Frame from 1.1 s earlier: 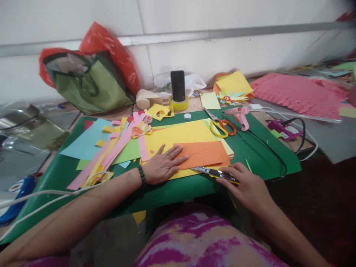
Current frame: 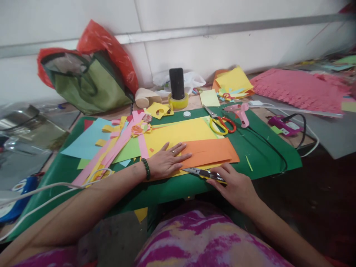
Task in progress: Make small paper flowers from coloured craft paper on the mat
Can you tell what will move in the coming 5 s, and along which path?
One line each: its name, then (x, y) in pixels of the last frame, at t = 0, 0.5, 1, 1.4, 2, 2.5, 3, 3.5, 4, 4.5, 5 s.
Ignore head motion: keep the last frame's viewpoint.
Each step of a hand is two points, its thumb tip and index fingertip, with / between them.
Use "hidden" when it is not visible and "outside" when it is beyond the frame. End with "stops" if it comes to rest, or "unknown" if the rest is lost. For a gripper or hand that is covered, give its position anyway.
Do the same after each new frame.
yellow and black utility knife: (206, 174) (206, 185) (245, 169) (251, 165) (253, 165) (249, 165) (250, 165) (251, 168) (254, 167) (245, 172) (246, 172)
folded orange paper strip: (202, 157) (201, 158) (200, 156) (204, 145) (201, 152) (205, 150) (208, 152) (208, 150) (209, 156) (207, 158) (205, 158)
right hand: (209, 176)/(211, 174) (215, 187)/(215, 183) (248, 174)/(250, 170) (255, 170)/(256, 167) (256, 170)/(257, 167) (255, 169)/(255, 167) (256, 169)/(256, 166) (256, 172)/(255, 168) (261, 172)/(260, 167) (248, 173)/(246, 169) (249, 174)/(247, 171)

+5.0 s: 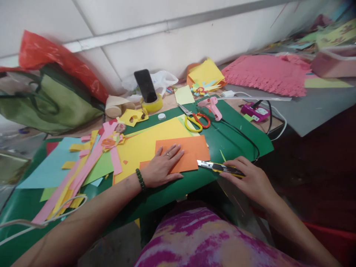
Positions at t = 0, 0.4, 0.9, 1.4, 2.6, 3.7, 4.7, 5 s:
yellow and black utility knife: (221, 168) (221, 168) (220, 169) (220, 169) (204, 172) (200, 173) (183, 180) (178, 182)
orange paper strip: hidden (179, 160) (158, 107) (159, 137) stops
folded orange paper strip: (177, 163) (169, 163) (167, 162) (177, 161) (178, 161) (175, 163) stops
left hand: (183, 175)/(185, 153) (174, 160)/(178, 159) (147, 120)/(152, 112) (172, 166)/(181, 156) (173, 166)/(182, 155) (167, 169)/(174, 156) (159, 168)/(169, 158) (158, 167)/(169, 157)
right hand: (222, 170)/(223, 166) (222, 170)/(223, 168) (222, 171)/(223, 168) (221, 170)/(222, 167) (207, 175)/(209, 170) (201, 175)/(204, 170) (184, 182)/(188, 178) (180, 184)/(184, 181)

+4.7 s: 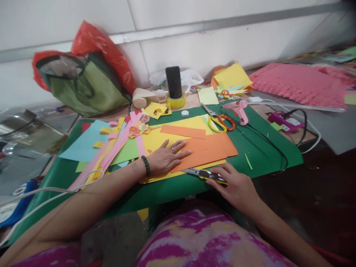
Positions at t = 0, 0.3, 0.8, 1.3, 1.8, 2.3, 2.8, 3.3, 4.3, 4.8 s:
yellow and black utility knife: (206, 175) (200, 176) (192, 183) (238, 174) (255, 170) (255, 168) (239, 162) (256, 125) (245, 138) (234, 141)
orange paper strip: hidden hidden hidden hidden (201, 136) (194, 149) (192, 149) (176, 152) (155, 94) (174, 147)
folded orange paper strip: (197, 159) (197, 159) (197, 159) (199, 154) (205, 156) (205, 156) (205, 156) (208, 151) (197, 153) (204, 154)
left hand: (181, 160)/(190, 153) (181, 160)/(190, 152) (180, 160)/(190, 152) (193, 163)/(189, 152) (186, 145)/(185, 147) (187, 159)/(182, 151) (180, 152)/(176, 160) (186, 160)/(193, 158) (149, 97)/(150, 104) (205, 156)/(205, 139)
right hand: (208, 177)/(210, 174) (203, 179)/(206, 177) (200, 188)/(202, 182) (242, 180)/(245, 174) (259, 177)/(262, 172) (259, 175)/(261, 170) (245, 167)/(247, 163) (224, 142)/(233, 149) (222, 149)/(233, 150) (218, 150)/(226, 151)

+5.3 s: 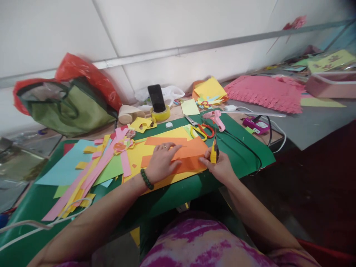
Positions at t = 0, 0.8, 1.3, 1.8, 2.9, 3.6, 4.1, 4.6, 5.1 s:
yellow and black utility knife: (215, 151) (235, 142) (217, 164) (229, 168) (231, 171) (230, 168) (231, 168) (232, 171) (228, 173)
left hand: (176, 158)/(179, 147) (183, 167)/(182, 156) (183, 171)/(183, 162) (183, 171)/(184, 160) (183, 170)/(188, 160) (183, 171)/(185, 160) (183, 171)/(184, 163) (183, 171)/(185, 162) (184, 171)/(186, 160)
right hand: (200, 158)/(208, 159) (204, 160)/(215, 160) (224, 165)/(226, 166) (236, 169)/(237, 171) (237, 171)/(237, 173) (236, 168)/(237, 170) (238, 169)/(238, 169) (240, 173)/(240, 173) (230, 174)/(232, 172)

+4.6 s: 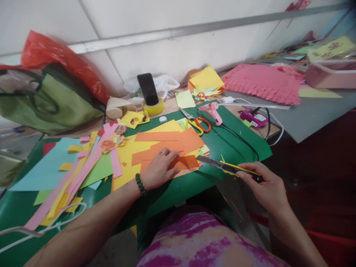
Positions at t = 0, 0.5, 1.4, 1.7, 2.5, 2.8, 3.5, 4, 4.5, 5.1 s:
yellow and black utility knife: (229, 168) (225, 170) (222, 178) (220, 179) (215, 178) (210, 180) (203, 179) (192, 180) (205, 179) (199, 183)
left hand: (178, 169)/(180, 159) (179, 169)/(181, 157) (187, 180)/(189, 158) unknown
right hand: (237, 170)/(237, 169) (227, 171)/(229, 169) (223, 182)/(219, 173) (221, 182)/(217, 174) (218, 182)/(213, 174) (212, 184)/(209, 175) (206, 183)/(204, 175) (197, 183)/(195, 176) (206, 184)/(204, 176) (204, 188)/(201, 179)

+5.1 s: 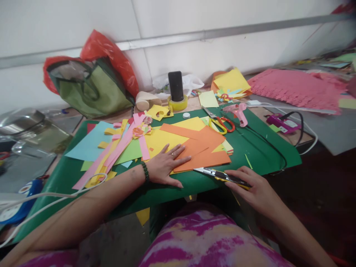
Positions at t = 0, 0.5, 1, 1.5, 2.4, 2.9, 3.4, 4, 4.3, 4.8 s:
yellow and black utility knife: (222, 177) (221, 177) (227, 175) (212, 177) (210, 179) (208, 179) (214, 176) (209, 178) (206, 179) (229, 169)
right hand: (228, 181)/(224, 174) (226, 180)/(221, 173) (229, 179)/(226, 172) (217, 181)/(213, 174) (213, 183)/(211, 176) (213, 184)/(211, 176) (216, 180)/(213, 173) (213, 182)/(210, 175) (210, 183)/(208, 176) (236, 174)/(233, 165)

